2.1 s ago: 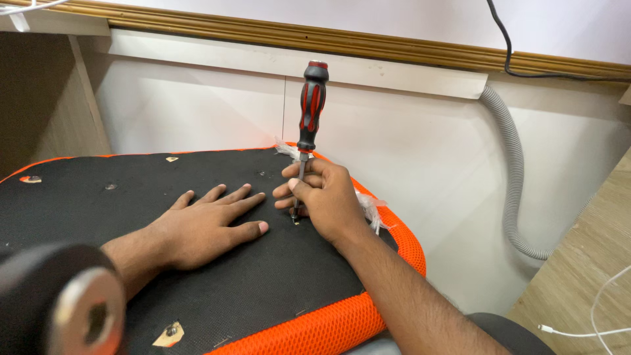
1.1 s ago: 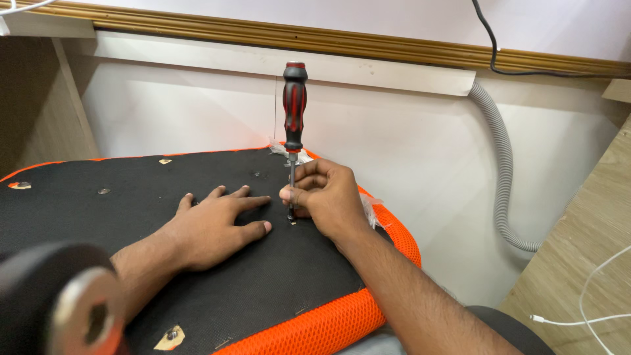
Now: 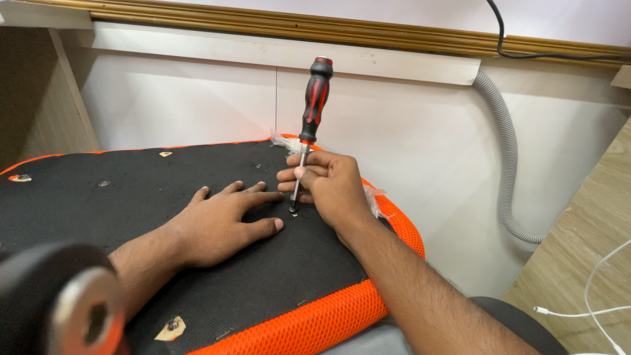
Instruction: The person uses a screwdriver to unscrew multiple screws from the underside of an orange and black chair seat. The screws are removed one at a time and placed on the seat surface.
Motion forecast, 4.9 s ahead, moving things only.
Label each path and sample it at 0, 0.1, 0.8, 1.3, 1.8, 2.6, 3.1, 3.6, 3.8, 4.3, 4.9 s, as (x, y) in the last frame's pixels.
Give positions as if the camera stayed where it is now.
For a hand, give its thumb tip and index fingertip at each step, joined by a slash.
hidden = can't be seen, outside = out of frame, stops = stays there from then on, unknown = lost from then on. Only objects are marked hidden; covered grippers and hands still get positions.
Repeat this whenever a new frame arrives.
red and black screwdriver: (309, 132) (307, 131) (298, 131) (303, 133) (302, 133) (289, 131) (292, 131) (284, 131) (302, 132) stops
left hand: (277, 227)/(274, 199) (276, 227)/(275, 198) (274, 225)/(273, 197) (276, 223)/(260, 189) (269, 217)/(249, 183) (269, 216)/(261, 189) (277, 220)/(272, 202) (262, 214)/(240, 181) stops
right hand: (298, 169)/(289, 162) (295, 170)/(292, 165) (285, 175)/(293, 167) (292, 173)/(295, 166) (294, 168)/(287, 168) (278, 172)/(285, 171) (291, 169)/(280, 170) (281, 175)/(283, 172) (295, 168)/(283, 164) (290, 170)/(286, 162) (293, 165)/(283, 161)

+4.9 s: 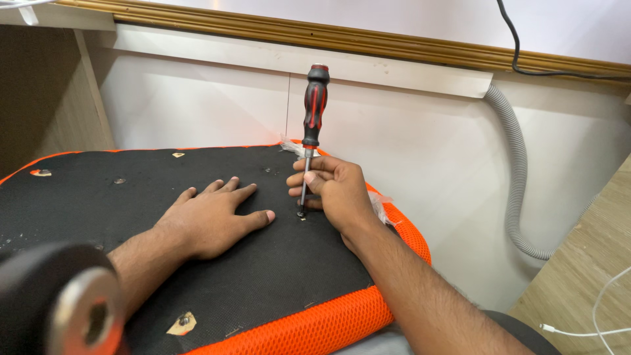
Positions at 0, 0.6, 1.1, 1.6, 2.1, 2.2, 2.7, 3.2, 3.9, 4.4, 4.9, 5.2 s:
red and black screwdriver: (311, 137) (319, 139) (309, 134) (310, 135) (310, 135) (310, 135) (321, 137) (326, 139) (322, 136) stops
left hand: (267, 219)/(248, 189) (266, 217)/(250, 187) (272, 221)/(250, 188) (272, 222)/(251, 187) (237, 212)/(225, 184) (210, 205)/(194, 182) (207, 208)/(178, 181) (222, 217)/(205, 200) (226, 216)/(201, 199) (278, 247)/(274, 206) (286, 258)/(289, 216) (287, 258)/(288, 216)
right hand: (304, 172)/(295, 167) (308, 174)/(298, 167) (308, 173)/(300, 166) (301, 176)/(297, 167) (293, 181)/(296, 174) (299, 182)/(296, 170) (298, 178)/(300, 175) (309, 176)/(305, 168) (316, 177)/(304, 166) (306, 177)/(304, 169) (299, 177)/(304, 174) (309, 178)/(299, 171)

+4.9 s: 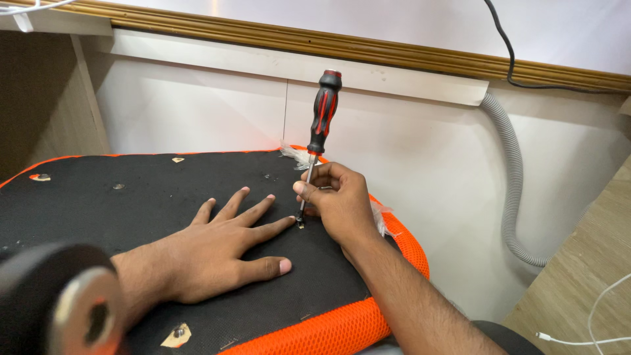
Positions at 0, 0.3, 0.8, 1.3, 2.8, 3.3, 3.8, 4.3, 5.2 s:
red and black screwdriver: (317, 143) (318, 143) (321, 144) (307, 140) (312, 140) (305, 139) (307, 137) (311, 139) (312, 138)
left hand: (284, 265)/(286, 222) (284, 265)/(285, 222) (295, 258)/(285, 216) (293, 244)/(286, 223) (259, 237)/(248, 203) stops
right hand: (297, 184)/(302, 181) (307, 184)/(297, 177) (306, 181)/(298, 173) (299, 182)/(297, 176) (300, 183)/(296, 167) (296, 186)/(295, 179) stops

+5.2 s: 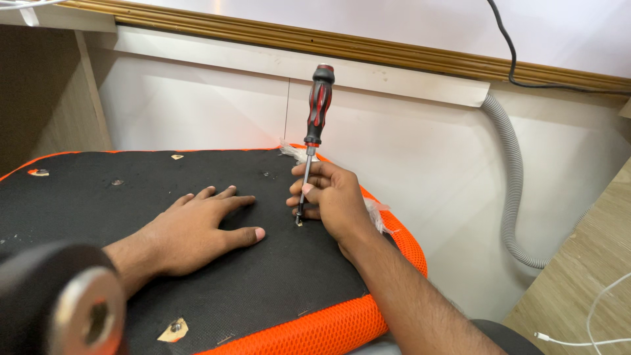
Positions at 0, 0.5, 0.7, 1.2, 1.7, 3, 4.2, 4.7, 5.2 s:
red and black screwdriver: (313, 137) (317, 137) (328, 139) (325, 140) (328, 140) (318, 138) (326, 142) (341, 141) (335, 141)
right hand: (304, 186)/(292, 174) (297, 187)/(300, 177) (308, 186)/(299, 174) (311, 186)/(298, 169) (311, 185)/(300, 169) (306, 180)/(295, 173) (306, 180)/(299, 174) (316, 173)/(309, 170) (312, 176)/(306, 175)

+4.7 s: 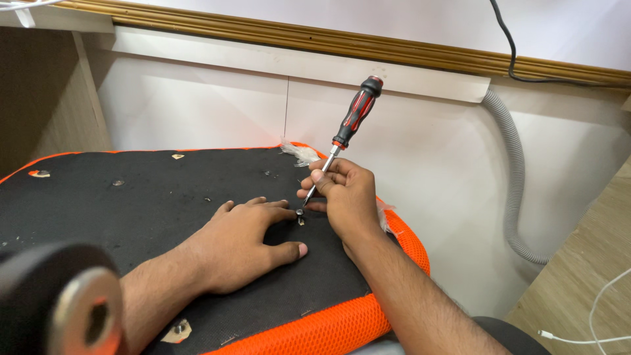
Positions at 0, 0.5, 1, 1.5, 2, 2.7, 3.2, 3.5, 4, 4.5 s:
red and black screwdriver: (341, 139) (335, 139) (345, 143) (370, 145) (365, 146) (318, 146) (343, 134) (354, 128) (351, 127) (342, 124)
small dark screw: (300, 214) (302, 213) (299, 207) (276, 195) (253, 183) (263, 194) (283, 202) (298, 201) stops
left hand: (303, 252)/(292, 214) (307, 263)/(303, 218) (306, 263)/(301, 217) (260, 194)/(259, 192) (254, 189)/(244, 179) (268, 203)/(263, 191) (288, 208)/(285, 195) (304, 209)/(295, 197) (306, 207)/(281, 150) (306, 208)/(274, 141)
right hand: (316, 171)/(310, 169) (313, 175)/(306, 174) (317, 170)/(311, 170) (330, 167)/(323, 166) (328, 173)/(321, 172) (296, 192)/(302, 191) (317, 164)/(318, 168) (324, 160)/(321, 161) (324, 161)/(319, 159) (317, 163)/(311, 163)

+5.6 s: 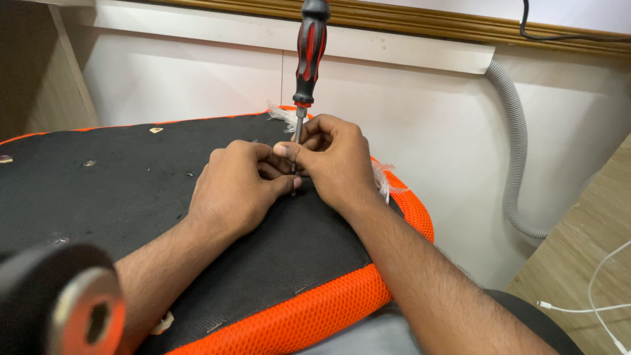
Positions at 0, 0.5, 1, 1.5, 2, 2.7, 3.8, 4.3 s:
red and black screwdriver: (305, 89) (307, 99) (309, 98) (310, 102) (313, 103) (308, 104) stops
left hand: (295, 185)/(283, 181) (293, 196)/(278, 192) (293, 193)/(281, 189) (290, 198)/(276, 195) stops
right hand: (279, 147)/(297, 149) (292, 146)/(292, 139) (298, 140)/(290, 131) (299, 144)/(288, 128) (298, 137)/(287, 134) (296, 147)/(289, 136) (295, 140)/(281, 136) (293, 146)/(289, 138)

